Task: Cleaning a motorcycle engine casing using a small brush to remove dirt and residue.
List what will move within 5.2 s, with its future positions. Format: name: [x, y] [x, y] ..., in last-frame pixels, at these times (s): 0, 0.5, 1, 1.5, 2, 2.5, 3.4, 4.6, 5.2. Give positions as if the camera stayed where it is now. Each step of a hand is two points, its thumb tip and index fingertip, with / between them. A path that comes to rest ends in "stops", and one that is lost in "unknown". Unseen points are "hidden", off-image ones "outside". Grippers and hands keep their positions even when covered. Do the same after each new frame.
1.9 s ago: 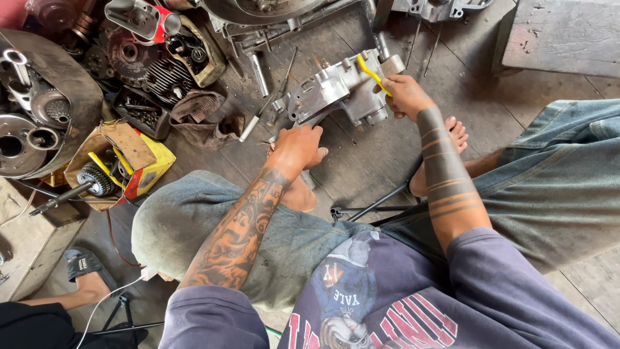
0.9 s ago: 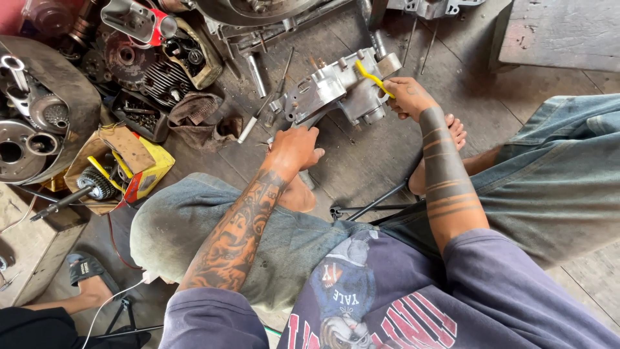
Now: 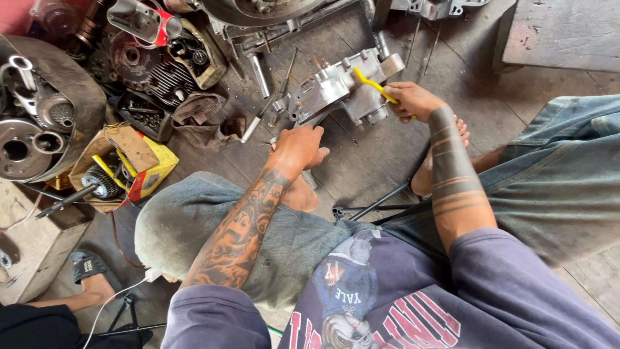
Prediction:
small yellow brush: [375, 85] [378, 74] [373, 76] [381, 83] [388, 80] [381, 63] [377, 60] [383, 73] [383, 79]
right hand: [384, 89]/[389, 99] [383, 81]/[382, 71] [381, 86]/[370, 76] [387, 95]/[380, 79] [390, 92]/[383, 77] [393, 76]/[378, 58] [387, 77]/[375, 59] [395, 95]/[385, 73] [392, 98]/[380, 77]

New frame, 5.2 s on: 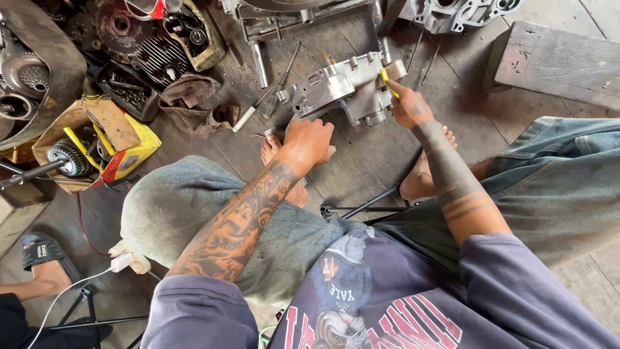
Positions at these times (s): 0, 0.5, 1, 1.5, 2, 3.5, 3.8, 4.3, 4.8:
right hand: [395, 102]/[385, 81] [392, 93]/[384, 78] [389, 88]/[383, 72] [389, 86]/[384, 66] [389, 89]/[381, 70] [381, 96]/[374, 77] [387, 88]/[379, 74] [382, 94]/[377, 80] [377, 99]/[374, 83]

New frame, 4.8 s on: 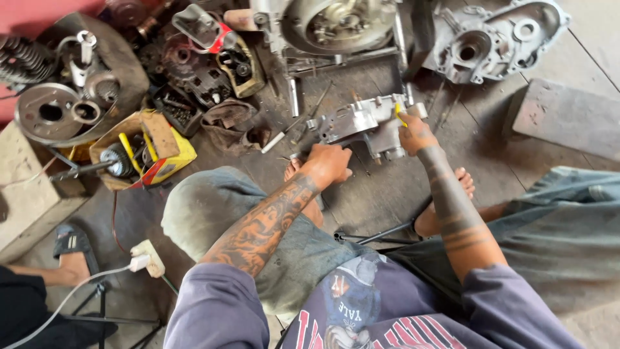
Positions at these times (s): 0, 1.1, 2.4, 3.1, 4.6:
small yellow brush: [400, 115] [403, 113] [400, 114] [394, 114] [414, 115]
right hand: [400, 129]/[398, 115] [403, 123]/[401, 110] [399, 125]/[397, 109] [400, 123]/[394, 112] [418, 124]/[416, 118]

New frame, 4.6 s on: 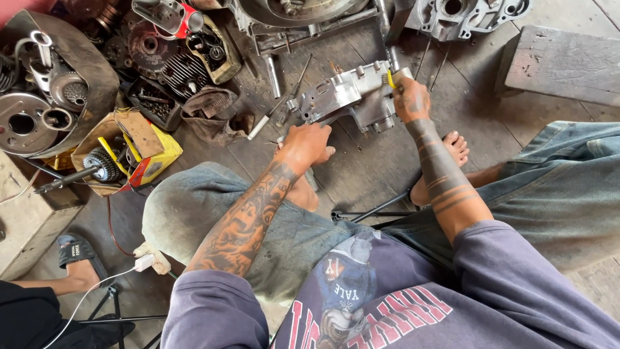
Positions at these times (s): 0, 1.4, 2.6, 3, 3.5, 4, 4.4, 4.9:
small yellow brush: [392, 83] [389, 80] [386, 80] [385, 80] [376, 77] [389, 78] [383, 79] [379, 78]
right hand: [397, 92]/[396, 86] [390, 86]/[384, 70] [388, 86]/[381, 73] [386, 86]/[381, 71] [377, 85]/[372, 68] [395, 90]/[391, 69] [386, 90]/[379, 71] [381, 87]/[376, 70]

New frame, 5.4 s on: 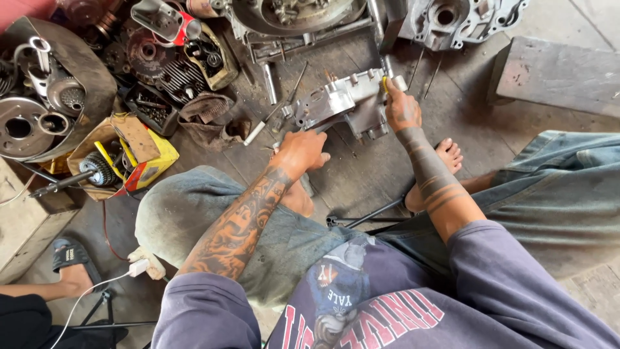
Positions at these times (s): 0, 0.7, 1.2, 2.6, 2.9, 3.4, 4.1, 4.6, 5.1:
right hand: [390, 97]/[386, 80] [388, 96]/[386, 78] [378, 96]/[375, 81] [393, 95]/[390, 80] [385, 95]/[382, 80] [382, 96]/[379, 78] [381, 94]/[380, 76] [375, 93]/[372, 78] [384, 85]/[382, 84]

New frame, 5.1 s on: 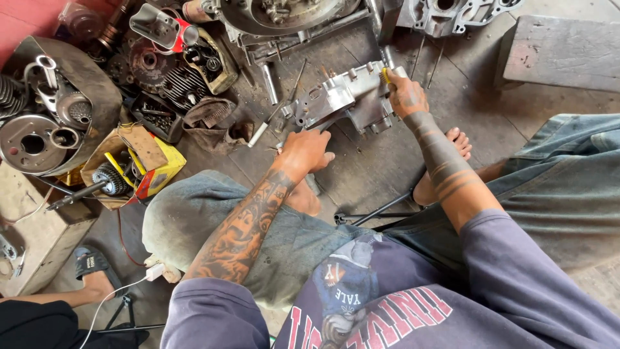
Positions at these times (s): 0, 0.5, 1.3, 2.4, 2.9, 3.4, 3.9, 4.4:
small yellow brush: [388, 79] [375, 84] [373, 95] [360, 111] [376, 106] [379, 99] [376, 87] [377, 83]
left hand: [331, 157]/[325, 138] [324, 150]/[317, 135] [316, 140]/[310, 100] [323, 137]/[306, 101] [323, 131]/[311, 95] stops
right hand: [387, 81]/[386, 79] [382, 95]/[375, 79] [382, 108]/[372, 88] [367, 116]/[356, 106] [376, 120]/[373, 86] [376, 114]/[378, 82] [382, 97]/[374, 79] [390, 97]/[380, 83]

